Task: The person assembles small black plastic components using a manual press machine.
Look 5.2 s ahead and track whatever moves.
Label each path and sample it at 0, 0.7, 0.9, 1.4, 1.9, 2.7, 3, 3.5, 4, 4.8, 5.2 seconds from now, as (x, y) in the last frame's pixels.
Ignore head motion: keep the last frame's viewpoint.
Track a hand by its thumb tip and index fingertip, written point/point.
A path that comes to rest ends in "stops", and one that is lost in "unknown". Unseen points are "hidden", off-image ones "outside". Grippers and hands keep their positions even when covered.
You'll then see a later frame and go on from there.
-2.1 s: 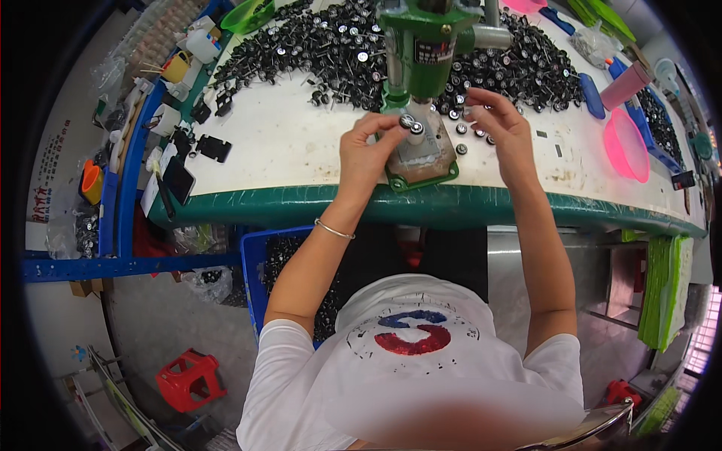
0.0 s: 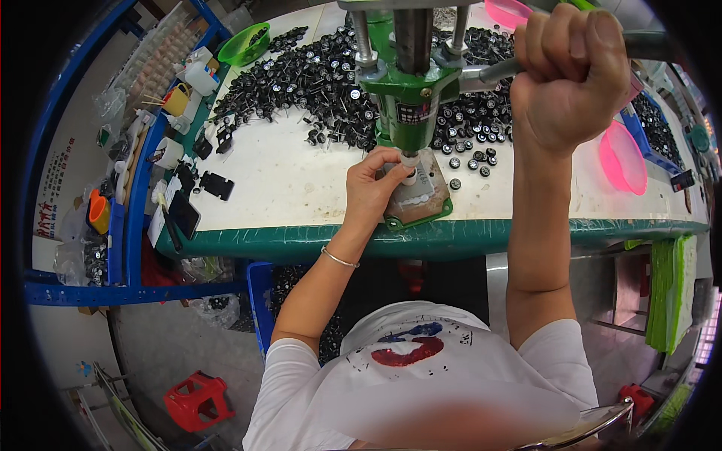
metal press lever with red knob: (575, 54) (465, 22) (469, 26) (469, 26) (469, 26) (469, 26) (469, 26) (474, 27) (569, 43) (483, 15) (472, 27)
black wheel with axle: (407, 162) (389, 158) (351, 168) (327, 179) stops
black wheel with axle: hidden hidden hidden (315, 138) (315, 149) (386, 159) (408, 162) (405, 162) (403, 166) (407, 158) (316, 163)
small black wheel: hidden hidden hidden (453, 182) (417, 169) (405, 167) (290, 180) stops
left hand: (410, 167)/(410, 162) (393, 158)/(392, 154) (358, 157)/(356, 155) (318, 145)/(313, 138) (325, 156)/(317, 151) (384, 167)/(386, 157) (408, 168)/(410, 161) (410, 162)/(411, 155) (409, 167)/(410, 159) (411, 159)/(410, 151) (320, 168)/(317, 165)
right hand: (632, 64)/(599, 73) outside (517, 63)/(508, 56) (454, 188)/(452, 180) (421, 177)/(416, 164) (416, 164)/(410, 148) (475, 92)/(464, 82) outside (574, 10)/(557, 41) outside (483, 69)/(476, 61)

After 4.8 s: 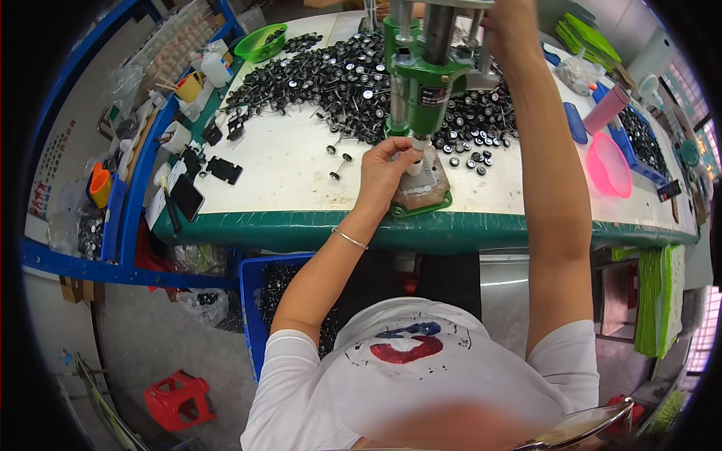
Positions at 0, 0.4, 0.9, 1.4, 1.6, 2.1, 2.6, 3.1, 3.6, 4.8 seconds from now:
metal press lever with red knob: (490, 32) (479, 42) (479, 42) (479, 42) (479, 42) (479, 42) (479, 42) (479, 42) (493, 39) (478, 41)
black wheel with axle: (414, 152) (326, 156) (320, 158) (313, 161) stops
black wheel with axle: hidden hidden (328, 147) (329, 133) (360, 145) (395, 151) (401, 149) (410, 153) (412, 154) (320, 158)
small black wheel: hidden hidden (443, 150) (416, 164) (414, 162) (411, 163) (412, 163) (413, 165) (413, 165) hidden
left hand: (417, 154)/(416, 147) (330, 160)/(327, 158) (333, 150)/(330, 145) (329, 138)/(331, 129) (361, 151)/(363, 141) (392, 159)/(394, 152) (398, 158)/(400, 151) (417, 154)/(417, 149) (416, 157)/(416, 152) (319, 162)/(315, 162)
right hand: outside (485, 79)/(479, 72) (449, 158)/(447, 148) (417, 171)/(415, 161) (418, 166)/(418, 159) (413, 151)/(418, 147) (411, 168)/(414, 150) (482, 12)/(464, 13) outside (490, 75)/(485, 78)

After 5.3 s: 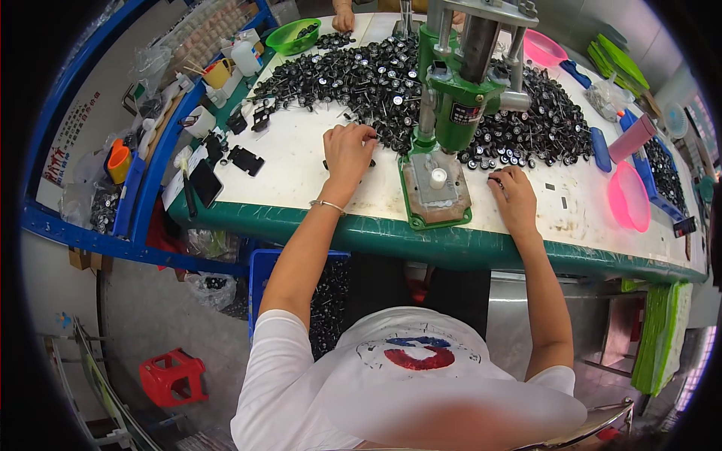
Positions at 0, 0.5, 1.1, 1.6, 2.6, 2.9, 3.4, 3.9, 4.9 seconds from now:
metal press lever with red knob: (518, 54) (518, 54) (518, 54) (521, 57) (570, 71) (584, 78) (516, 52) stops
black wheel with axle: (371, 136) (358, 133) (416, 158) (441, 166) (438, 169) (443, 170) (394, 167) hidden hidden
small black wheel: (495, 180) (441, 171) (440, 175) (440, 175) hidden hidden hidden hidden hidden
small black wheel: hidden hidden hidden hidden hidden hidden hidden (508, 173) (439, 174)
left hand: (372, 142)/(371, 136) (362, 135)/(359, 130) (415, 167)/(418, 155) (444, 169)/(446, 163) (443, 172)/(444, 166) (445, 171)/(444, 165) (394, 160)/(393, 161) (377, 150)/(371, 151) (429, 169)/(429, 162)
right hand: (493, 184)/(495, 178) (446, 164)/(443, 163) (477, 142)/(465, 144) outside (603, 39)/(595, 72) (599, 47)/(591, 83) outside/(499, 0) (510, 175)/(511, 169) (439, 183)/(440, 163)

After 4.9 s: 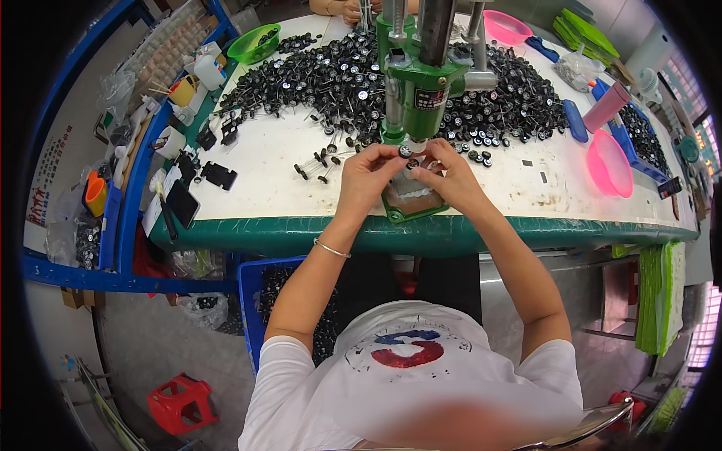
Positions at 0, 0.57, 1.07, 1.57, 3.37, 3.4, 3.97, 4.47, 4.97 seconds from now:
metal press lever with red knob: (479, 38) (482, 34) (520, 43) (500, 26) (480, 36) (480, 36) (481, 35) (511, 43) (500, 33)
black wheel with axle: hidden hidden hidden hidden (401, 149) (404, 151) (414, 156) (413, 159) (409, 159)
left hand: (402, 161)/(401, 154) (417, 156)/(416, 149) (415, 160)/(414, 154) (416, 156)/(415, 151) (399, 160)/(400, 154) (400, 161)/(401, 155) (416, 158)/(417, 153) stops
right hand: (414, 174)/(412, 154) outside outside/(566, 28) outside (417, 172)/(418, 156) (417, 171)/(417, 154) outside outside/(539, 10) outside/(544, 13)

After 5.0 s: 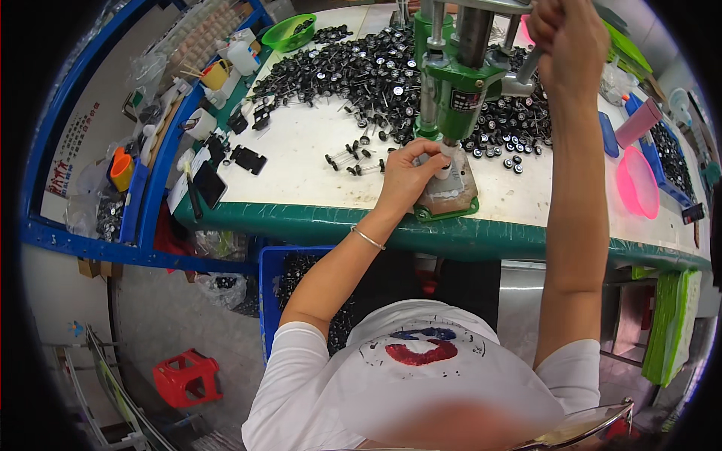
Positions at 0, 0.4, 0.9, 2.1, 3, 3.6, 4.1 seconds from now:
metal press lever with red knob: (541, 41) (519, 40) (516, 42) (516, 42) (542, 46) (536, 40) (521, 44)
black wheel with axle: (443, 158) (396, 156) hidden hidden hidden hidden hidden
black wheel with axle: hidden hidden (357, 141) (431, 151) (448, 158) (451, 156) (368, 157)
small black wheel: hidden hidden (511, 164) (448, 166) (448, 166) hidden hidden
left hand: (449, 160)/(450, 156) (402, 155)/(400, 153) (363, 140)/(359, 136) (431, 158)/(435, 150) (449, 159)/(451, 153) (453, 156)/(453, 153) (366, 159)/(362, 157)
right hand: outside/(584, 24) outside (510, 171)/(513, 164) (504, 127)/(501, 114) outside outside (544, 58)/(533, 59)

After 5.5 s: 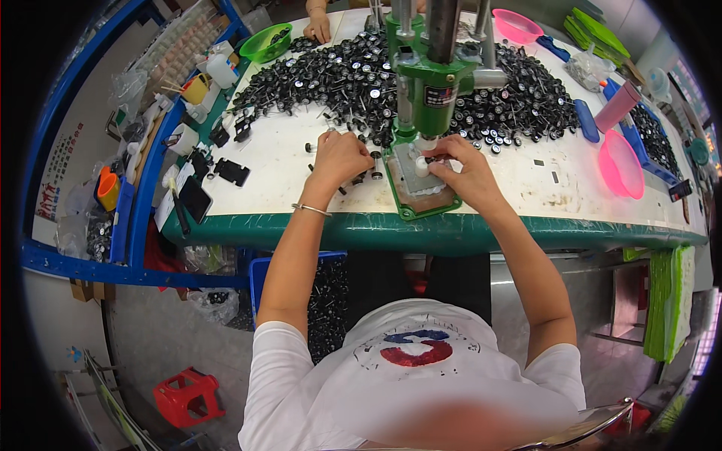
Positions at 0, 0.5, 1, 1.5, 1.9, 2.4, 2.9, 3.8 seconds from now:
metal press lever with red knob: (489, 36) (489, 36) (489, 36) (491, 34) (501, 35) (558, 47) (498, 27) (488, 34)
black wheel with axle: (368, 157) (353, 144) (422, 155) (424, 153) (423, 155) (422, 157) (424, 154) hidden
left hand: (366, 160)/(362, 160) (358, 148)/(356, 145) (426, 158)/(424, 152) (426, 152)/(425, 144) (425, 154)/(423, 145) (423, 158)/(422, 150) (427, 153)/(426, 147) (385, 167)/(344, 143)
right hand: (434, 167)/(430, 154) (432, 165)/(430, 139) (509, 106)/(501, 93) outside outside (571, 16)/(558, 37) outside (546, 131)/(538, 127)

